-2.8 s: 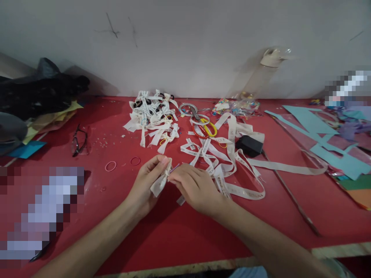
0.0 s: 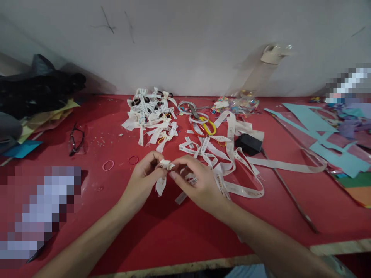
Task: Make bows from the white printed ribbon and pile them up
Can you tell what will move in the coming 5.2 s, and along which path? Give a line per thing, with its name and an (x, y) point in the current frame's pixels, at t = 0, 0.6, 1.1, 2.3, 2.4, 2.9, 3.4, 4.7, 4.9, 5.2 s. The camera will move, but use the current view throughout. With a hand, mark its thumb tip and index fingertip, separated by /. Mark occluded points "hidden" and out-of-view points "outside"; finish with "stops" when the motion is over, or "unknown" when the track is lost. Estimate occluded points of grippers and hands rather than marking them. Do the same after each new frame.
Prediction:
white printed ribbon bow: (164, 171) (170, 175) (168, 173) (171, 170) (171, 170) (173, 166) (174, 167) (176, 169) (174, 165) (175, 164)
left hand: (167, 169)/(162, 167) (168, 177)/(168, 178) (168, 172)/(167, 174) (172, 168)/(174, 159) (171, 169)/(176, 162) (166, 167)/(176, 165) (170, 166)/(176, 161) (172, 171)/(177, 168) (169, 166)/(175, 163) (167, 165)/(174, 166)
right hand: (173, 173)/(172, 168) (176, 178)/(180, 186) (176, 175)/(179, 183) (174, 169)/(177, 179) (174, 169)/(176, 180) (173, 171)/(177, 183) (176, 167)/(182, 180) (181, 179)/(185, 189) (179, 166)/(188, 178) (178, 165)/(176, 160)

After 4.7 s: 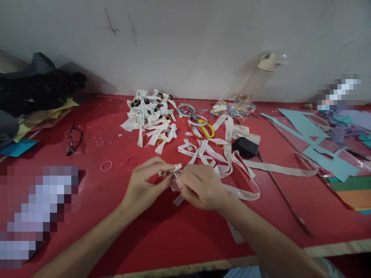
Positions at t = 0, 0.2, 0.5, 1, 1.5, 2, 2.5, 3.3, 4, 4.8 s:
white printed ribbon bow: (176, 171) (174, 166) (174, 165) (175, 165) (170, 165) (169, 175) (172, 173) (171, 173) (172, 172) (173, 169)
left hand: (171, 172)/(176, 170) (169, 167)/(175, 164) (167, 166)/(173, 167) (168, 177)/(177, 173) (159, 161)/(172, 154) (166, 167)/(176, 161) (169, 169)/(173, 174) (172, 168)/(172, 172) (167, 167)/(169, 169) (172, 167)/(171, 163)
right hand: (180, 180)/(184, 190) (178, 167)/(187, 179) (177, 166)/(175, 162) (178, 159)/(178, 164) (178, 160)/(180, 165) (173, 170)/(175, 167) (178, 172)/(181, 170) (176, 164)/(176, 165) (175, 169)/(179, 169) (176, 169)/(176, 162)

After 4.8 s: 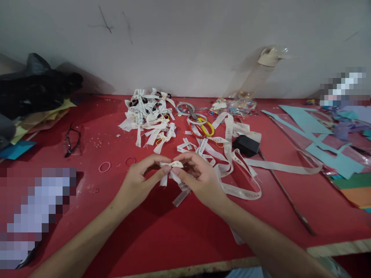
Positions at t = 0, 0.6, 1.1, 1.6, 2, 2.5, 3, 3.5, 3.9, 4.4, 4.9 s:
white printed ribbon bow: (171, 170) (173, 171) (171, 175) (170, 175) (171, 175) (167, 177) (170, 184) (171, 182) (170, 174) (171, 177) (175, 182)
left hand: (169, 168)/(169, 163) (170, 172)/(167, 169) (167, 170)/(170, 171) (164, 169)/(165, 171) (165, 171)/(167, 174) (161, 171)/(162, 175) (169, 175)/(168, 185) (168, 172)/(169, 182) (169, 168)/(169, 172) (166, 169)/(168, 173) (169, 173)/(168, 179)
right hand: (174, 169)/(174, 162) (176, 167)/(175, 166) (175, 170)/(172, 169) (174, 170)/(173, 170) (174, 172)/(174, 170) (167, 176)/(171, 174) (171, 175)/(173, 175) (175, 177)/(176, 173) (175, 172)/(177, 168) (174, 170)/(174, 168) (176, 168)/(175, 170)

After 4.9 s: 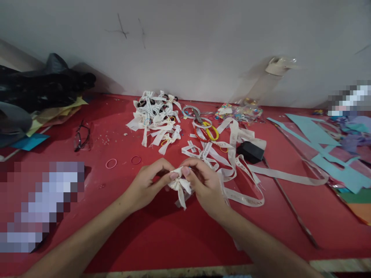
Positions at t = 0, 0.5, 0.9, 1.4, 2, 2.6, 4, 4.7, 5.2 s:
white printed ribbon bow: (180, 182) (177, 186) (176, 183) (176, 180) (175, 176) (184, 170) stops
left hand: (175, 173)/(173, 179) (176, 175)/(172, 179) (174, 171)/(171, 178) (173, 169)/(170, 176) (174, 167)/(171, 173) (178, 180)/(180, 175) (183, 185)/(182, 180) (181, 179)/(177, 183) (182, 179)/(176, 180)
right hand: (182, 169)/(180, 171) (181, 171)/(180, 174) (180, 171)/(178, 172) (182, 170)/(181, 170) (179, 167)/(176, 170) (181, 164)/(181, 166) (181, 161)/(181, 172) (175, 169)/(179, 173) (177, 165)/(181, 173)

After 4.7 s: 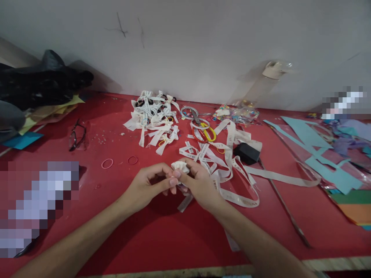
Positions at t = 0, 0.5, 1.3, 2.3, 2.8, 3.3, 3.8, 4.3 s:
white printed ribbon bow: (180, 169) (181, 169) (179, 173) (176, 166) (175, 163) (172, 164) (175, 167) (172, 161)
left hand: (178, 180)/(174, 184) (178, 180)/(173, 181) (180, 183)/(172, 188) (173, 171)/(170, 178) (173, 169)/(170, 174) (173, 169)/(168, 175) (173, 171)/(170, 176) (172, 169)/(170, 173)
right hand: (172, 170)/(176, 174) (174, 166)/(178, 174) (170, 174)/(175, 177) (182, 161)/(182, 171) (182, 163)/(182, 155) (180, 167)/(178, 167) (188, 166)/(185, 161) (176, 170)/(176, 168)

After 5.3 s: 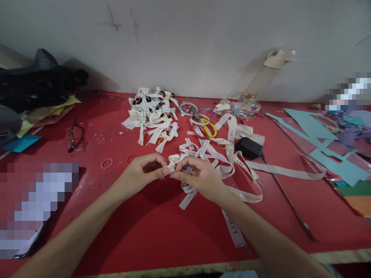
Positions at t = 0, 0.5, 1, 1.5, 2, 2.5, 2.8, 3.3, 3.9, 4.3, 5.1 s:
white printed ribbon bow: (174, 164) (172, 169) (172, 175) (170, 171) (169, 170) (169, 167) (171, 168) (178, 139) (166, 133) hidden hidden
short white printed ribbon strip: (189, 197) (189, 197) (189, 197) (189, 197) (189, 197) (189, 197) (189, 197) (189, 197) (184, 176) (183, 178) (149, 150)
white ribbon length printed LOVE: (233, 228) (233, 228) (233, 228) (233, 228) (233, 228) (233, 228) (233, 228) (233, 228) (233, 228) (233, 228) (208, 191)
left hand: (171, 169)/(164, 171) (169, 168)/(163, 176) (172, 171)/(157, 172) (172, 170)/(168, 159) (171, 169)/(170, 161) (172, 172)/(169, 166) (172, 174)/(169, 166) (170, 170)/(171, 159) (167, 166)/(171, 168) (176, 178)/(181, 174) (112, 138)/(107, 137)
right hand: (171, 174)/(176, 173) (177, 166)/(181, 160) (173, 170)/(179, 175) (173, 164)/(176, 169) (175, 163)/(174, 170) (176, 163)/(176, 169) (177, 160)/(179, 168) (182, 133)/(182, 137) (188, 178)/(185, 171) (194, 176)/(195, 178) (206, 155)/(197, 146)

